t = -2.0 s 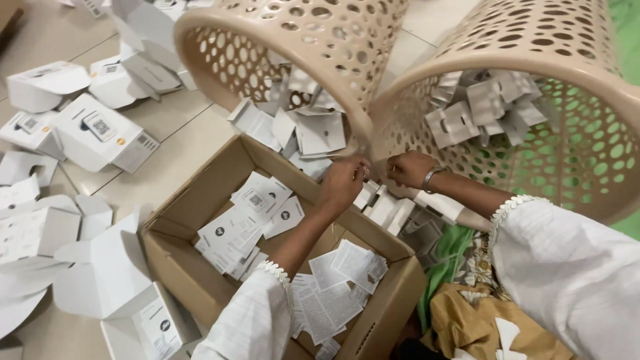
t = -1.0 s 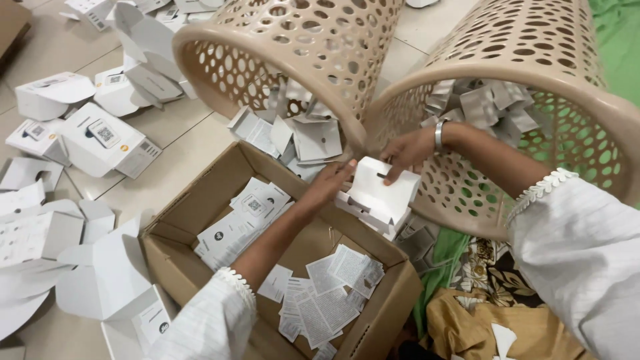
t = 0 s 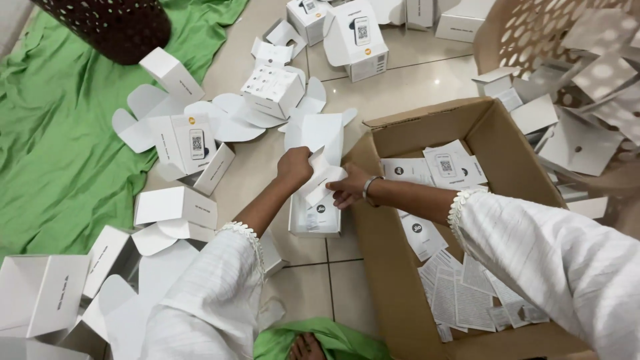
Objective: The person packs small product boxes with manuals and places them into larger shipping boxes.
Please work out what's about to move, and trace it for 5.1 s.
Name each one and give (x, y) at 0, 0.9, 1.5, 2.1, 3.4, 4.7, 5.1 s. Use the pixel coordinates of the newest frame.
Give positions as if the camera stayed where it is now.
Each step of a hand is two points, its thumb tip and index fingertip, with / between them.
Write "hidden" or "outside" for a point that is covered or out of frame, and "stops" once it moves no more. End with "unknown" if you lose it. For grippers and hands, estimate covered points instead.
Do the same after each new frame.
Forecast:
white folded cardboard insert with slot: (323, 178) (301, 194) (308, 194) stops
white cardboard insert with round hole: (580, 145) (580, 145) (580, 145) (580, 145) (530, 83) (297, 156) (298, 177)
left hand: (306, 164)/(307, 160) (305, 199)/(314, 209) (314, 229)/(310, 236) (331, 185)/(331, 186) (476, 120)/(481, 109) (279, 157)/(285, 161) (278, 175)/(283, 172)
right hand: (325, 185)/(331, 184) (302, 188)/(305, 174) (311, 189)/(303, 180) (341, 179)/(333, 170) (536, 99)/(548, 83) (315, 125)/(320, 138) (317, 157)/(312, 154)

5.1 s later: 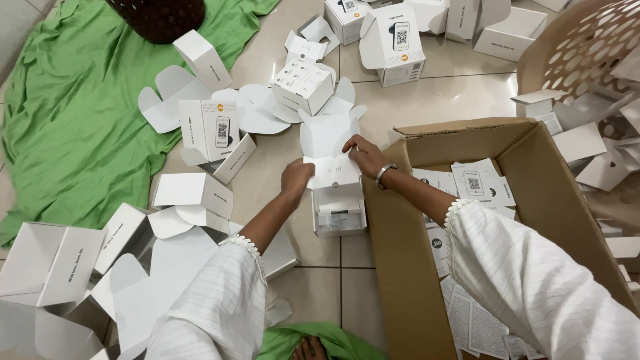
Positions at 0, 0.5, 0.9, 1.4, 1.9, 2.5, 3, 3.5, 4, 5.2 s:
white product box with hinged lid: (338, 205) (338, 205) (338, 205) (338, 205) (336, 189) (332, 184) (336, 189) stops
white cardboard insert with round hole: (333, 172) (325, 186) (334, 190) (335, 189) (334, 188) (330, 183) (332, 185) (331, 188) (327, 191) (331, 195)
left hand: (311, 168)/(314, 165) (307, 158)/(306, 156) (311, 165)/(312, 164) (313, 169)/(314, 167) (317, 170)/(317, 167) (315, 164)/(311, 158) (306, 167)/(308, 169) (306, 161)/(310, 170) (290, 143)/(311, 152) (301, 153)/(315, 161)
right hand: (352, 154)/(347, 151) (342, 169)/(337, 167) (349, 168)/(342, 165) (349, 165)/(340, 163) (343, 163)/(340, 162) (329, 179)/(338, 154) (346, 202)/(349, 166) (355, 192)/(337, 170) (351, 199)/(334, 174) (368, 178)/(357, 178)

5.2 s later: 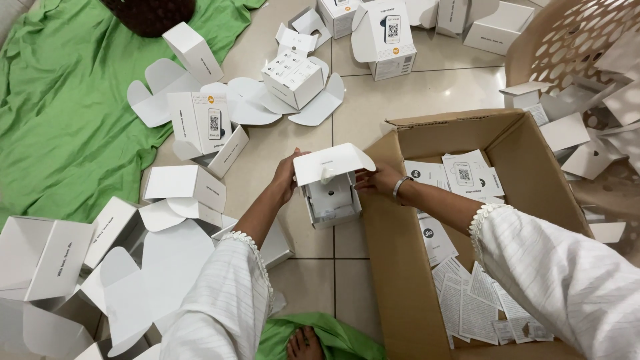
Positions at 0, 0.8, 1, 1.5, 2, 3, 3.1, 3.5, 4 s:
white product box with hinged lid: (330, 187) (330, 191) (331, 192) (331, 193) (332, 194) (338, 205) (334, 208) (327, 200) (326, 172)
white cardboard insert with round hole: (329, 192) (330, 195) (331, 197) (331, 199) (332, 206) hidden hidden hidden hidden
left hand: (298, 149)/(312, 157) (298, 153)/(310, 157) (302, 154)/(312, 157) (302, 153)/(313, 157) (305, 159)/(313, 159) (317, 174)/(320, 168) (320, 179)/(319, 167) (312, 176)/(302, 180) (317, 149)/(309, 150)
right hand: (366, 174)/(354, 174) (363, 141)/(361, 151) (353, 143)/(357, 163) (349, 147)/(353, 165) (346, 154)/(349, 162) (343, 187)/(343, 176) (346, 200)/(344, 181) (339, 197)/(342, 163) (334, 168)/(348, 140)

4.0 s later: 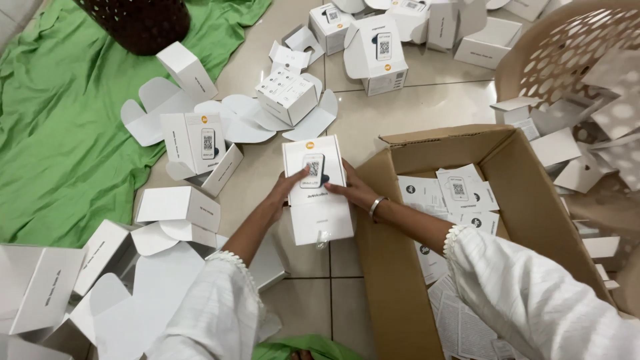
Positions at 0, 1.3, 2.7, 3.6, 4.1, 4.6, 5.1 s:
white product box with hinged lid: (255, 262) (255, 262) (324, 223) (316, 234) (315, 210) stops
white Jio logo manual: (476, 223) (476, 223) (476, 223) (476, 223) (476, 223) (476, 223) (456, 231)
white QR code card: (459, 188) (459, 188) (459, 188) (459, 188) (459, 188) (459, 188) (452, 202)
left hand: (308, 167)/(300, 167) (306, 183)/(295, 165) (324, 183)/(326, 184) (341, 224)/(334, 222) (417, 180)/(416, 179) (406, 196)/(411, 180) (405, 187)/(408, 186)
right hand: (325, 186)/(338, 156) (500, 7)/(476, 19) (375, 244)/(367, 233) (346, 258)/(337, 251) (471, 210)/(464, 196) (466, 212)/(459, 170) (457, 236)/(462, 230)

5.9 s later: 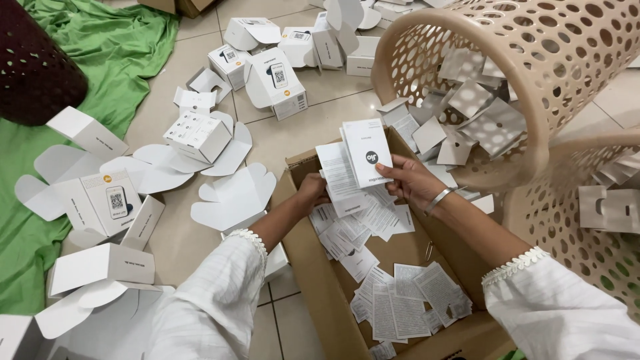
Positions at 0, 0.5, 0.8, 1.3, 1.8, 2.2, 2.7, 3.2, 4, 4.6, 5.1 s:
white Jio logo manual: (367, 154) (358, 176) (342, 173) (339, 181) (363, 184) (307, 188) (257, 239) hidden hidden hidden hidden
white QR code card: hidden hidden hidden (378, 204) (378, 198) (321, 191) (262, 241) (259, 272) stops
left hand: (328, 175)/(337, 182) (347, 166)/(355, 174) (333, 172)/(331, 170) (329, 178)/(329, 175) (367, 187)/(367, 182) (306, 183)/(308, 181) (251, 235)/(252, 231) (289, 195)/(285, 182) (374, 281)/(386, 269) (390, 273)/(395, 266) (306, 164)/(304, 158)
right hand: (379, 166)/(372, 163) (367, 187)/(368, 187) (379, 191)/(388, 185) (398, 200)/(390, 200) (384, 189)/(386, 186) (337, 175)/(333, 179) (277, 238)/(275, 226) (357, 203)/(354, 192) (446, 270)/(434, 265) (440, 331)/(430, 317) (278, 241)/(283, 225)

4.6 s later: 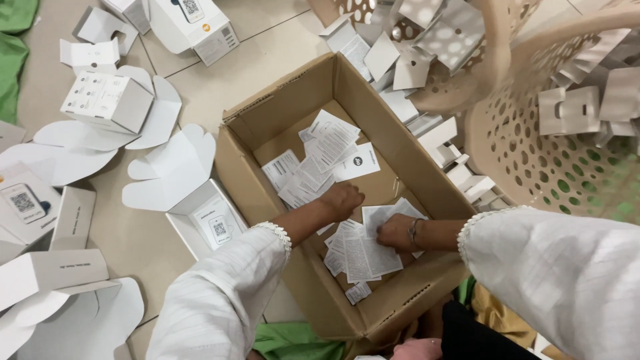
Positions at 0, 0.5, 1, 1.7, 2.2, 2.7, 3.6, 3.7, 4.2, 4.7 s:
white folded cardboard insert with slot: hidden hidden hidden (472, 216) (479, 173) (453, 137) (226, 139) (203, 154) (208, 212) (214, 219)
left hand: (353, 209)/(357, 202) (233, 112)/(230, 105) (304, 119)/(299, 112) (473, 161)/(476, 158) (459, 162)/(452, 133) (445, 143)/(437, 119) (221, 148)/(222, 156) (215, 160)/(231, 173) (198, 223)/(192, 218) (198, 235)/(190, 221)
right hand: (404, 253)/(394, 243) (218, 206)/(221, 186) (324, 149)/(324, 142) (486, 220)/(482, 204) (489, 148)/(492, 145) (474, 149)/(497, 118) (231, 139)/(246, 105) (210, 147)/(212, 118) (196, 207)/(183, 192) (211, 219)/(197, 208)

